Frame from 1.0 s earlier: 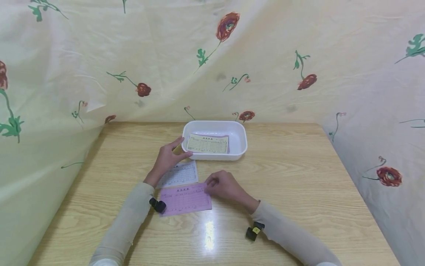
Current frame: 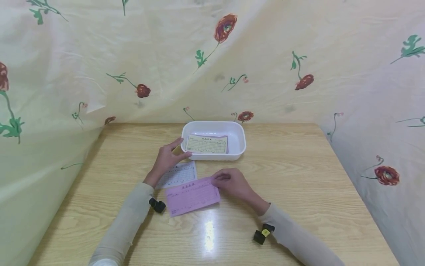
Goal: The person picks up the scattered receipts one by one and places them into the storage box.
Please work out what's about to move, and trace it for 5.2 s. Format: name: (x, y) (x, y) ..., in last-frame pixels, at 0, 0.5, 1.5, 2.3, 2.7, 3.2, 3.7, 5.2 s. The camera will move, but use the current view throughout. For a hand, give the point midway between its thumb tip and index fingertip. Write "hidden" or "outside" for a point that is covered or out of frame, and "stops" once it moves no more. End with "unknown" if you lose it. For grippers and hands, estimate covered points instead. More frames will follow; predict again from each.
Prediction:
pink paper receipt: (193, 197) (199, 190) (208, 157) (212, 135) (210, 135) (208, 138) (208, 141) (207, 145)
right hand: (219, 181) (226, 175) (238, 147) (241, 128) (238, 128) (234, 130) (232, 132) (226, 139)

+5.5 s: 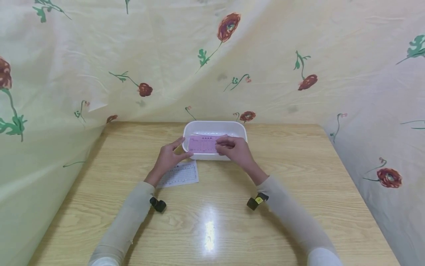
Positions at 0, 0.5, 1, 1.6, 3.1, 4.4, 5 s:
white paper receipt: (179, 174) (179, 174) (179, 174) (179, 174) (179, 178) (191, 181) (197, 175)
right hand: (223, 146) (213, 160) (206, 165) (203, 166) (201, 170) (216, 167) (224, 164)

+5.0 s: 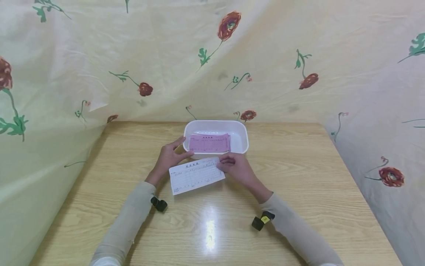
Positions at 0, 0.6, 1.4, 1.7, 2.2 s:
white paper receipt: (197, 175) (205, 155) (209, 136) (211, 135) (209, 139)
right hand: (225, 164) (233, 146) (238, 129) (238, 128) (233, 132)

